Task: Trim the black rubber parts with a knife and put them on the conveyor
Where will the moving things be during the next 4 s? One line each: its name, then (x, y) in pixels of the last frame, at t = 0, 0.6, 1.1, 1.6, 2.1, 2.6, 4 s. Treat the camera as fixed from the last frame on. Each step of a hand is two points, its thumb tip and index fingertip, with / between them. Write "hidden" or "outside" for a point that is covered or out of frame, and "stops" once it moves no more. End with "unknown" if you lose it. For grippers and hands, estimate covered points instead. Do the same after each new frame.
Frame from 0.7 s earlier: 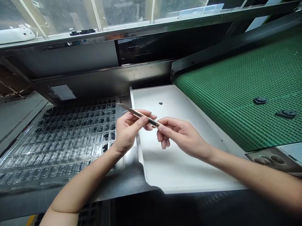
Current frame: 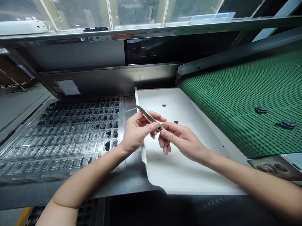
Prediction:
cream-handled utility knife: (151, 119) (159, 115) (171, 130) (191, 126) (189, 135) (177, 133) (186, 114)
small black rubber part: (176, 122) (176, 122) (176, 122) (176, 122) (176, 122) (177, 122) (94, 137)
left hand: (164, 123)/(159, 118) (164, 121)/(161, 109) (160, 116)/(157, 115) (165, 105)/(167, 102) (173, 115)/(172, 116) (174, 123)/(177, 124) (93, 142)/(90, 134)
right hand: (160, 130)/(157, 136) (167, 126)/(162, 129) (175, 143)/(174, 143) (194, 142)/(192, 140) (194, 148)/(193, 148) (184, 145)/(181, 143) (178, 113)/(178, 110)

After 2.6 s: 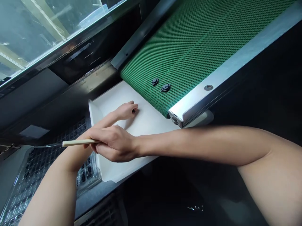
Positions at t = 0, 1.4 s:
cream-handled utility knife: (76, 143) (127, 105)
small black rubber part: (134, 111) (53, 169)
left hand: (131, 114)/(135, 112) (52, 174)/(48, 169)
right hand: (97, 144)/(85, 147) (122, 107)/(122, 105)

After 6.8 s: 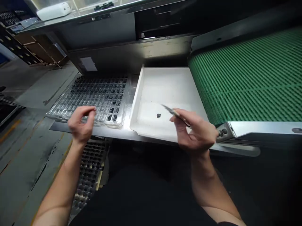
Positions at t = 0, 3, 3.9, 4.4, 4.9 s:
cream-handled utility knife: (176, 115) (166, 77) hidden hidden hidden
small black rubber part: (159, 116) (166, 91) (162, 94) stops
left hand: (102, 108)/(103, 105) (154, 86)/(155, 85) (153, 81)/(154, 86) (151, 84)/(156, 86) (152, 81)/(156, 86)
right hand: (174, 119)/(172, 110) (154, 87)/(162, 87) unknown

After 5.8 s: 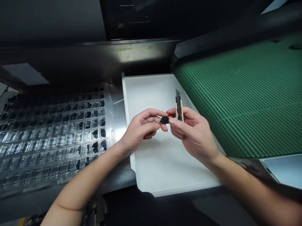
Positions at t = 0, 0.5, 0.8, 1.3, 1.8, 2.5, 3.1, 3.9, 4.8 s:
cream-handled utility knife: (179, 109) (180, 110) (180, 112) (183, 111) (188, 111) (180, 124) (181, 123) (179, 123) (178, 122)
small black rubber part: (164, 120) (165, 118) (166, 119) (162, 116) (161, 117) (159, 112) (161, 115) stops
left hand: (164, 123)/(166, 116) (168, 123)/(166, 115) (167, 121)/(166, 116) (164, 120)/(164, 114) (161, 116)/(162, 112) (158, 111)/(162, 108) (161, 114)/(164, 111) stops
right hand: (168, 118)/(168, 113) (171, 117)/(168, 113) (170, 120)/(169, 114) (187, 110)/(177, 115) (187, 114)/(180, 107) (169, 122)/(172, 126) (169, 122)/(169, 105) (171, 123)/(167, 108) (172, 122)/(167, 109)

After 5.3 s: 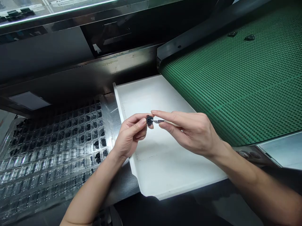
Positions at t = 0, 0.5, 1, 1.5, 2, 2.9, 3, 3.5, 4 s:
cream-handled utility knife: (166, 122) (166, 123) (174, 122) (171, 127) (162, 134) (155, 140) (156, 142) (180, 118) (180, 125)
small black rubber part: (150, 120) (150, 120) (151, 122) (148, 122) (145, 122) (146, 127) (144, 128) (144, 127) (145, 129)
small black rubber part: hidden hidden hidden hidden (139, 135) (148, 137) (150, 135) (160, 121) (159, 124)
left hand: (148, 118)/(152, 116) (148, 118)/(152, 116) (150, 121)/(155, 119) (157, 127)/(159, 126) (145, 119)/(145, 118) (134, 111)/(154, 115) (135, 112)/(153, 116) (156, 125)/(157, 120) (162, 128)/(161, 121)
right hand: (161, 123)/(154, 112) (161, 123)/(153, 112) (163, 124)/(159, 106) (162, 125)/(155, 112) (160, 129)/(148, 124) (156, 134)/(145, 136) (158, 134)/(145, 136) (161, 120)/(156, 112) (163, 124)/(156, 109)

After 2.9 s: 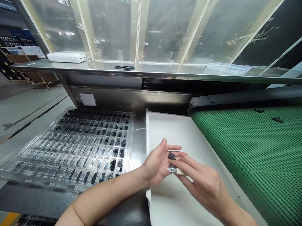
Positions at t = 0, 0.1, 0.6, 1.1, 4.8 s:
cream-handled utility knife: (179, 171) (182, 173) (212, 160) (211, 167) hidden
small black rubber part: (173, 166) (175, 164) (190, 155) (189, 158) (181, 154)
left hand: (165, 137)/(182, 148) (168, 138)/(181, 148) (186, 156)/(185, 153) (193, 161)/(190, 156) (181, 152)/(185, 152)
right hand: (182, 166)/(170, 162) (184, 166)/(172, 162) (193, 154)/(187, 146) (193, 159)/(188, 143) unknown

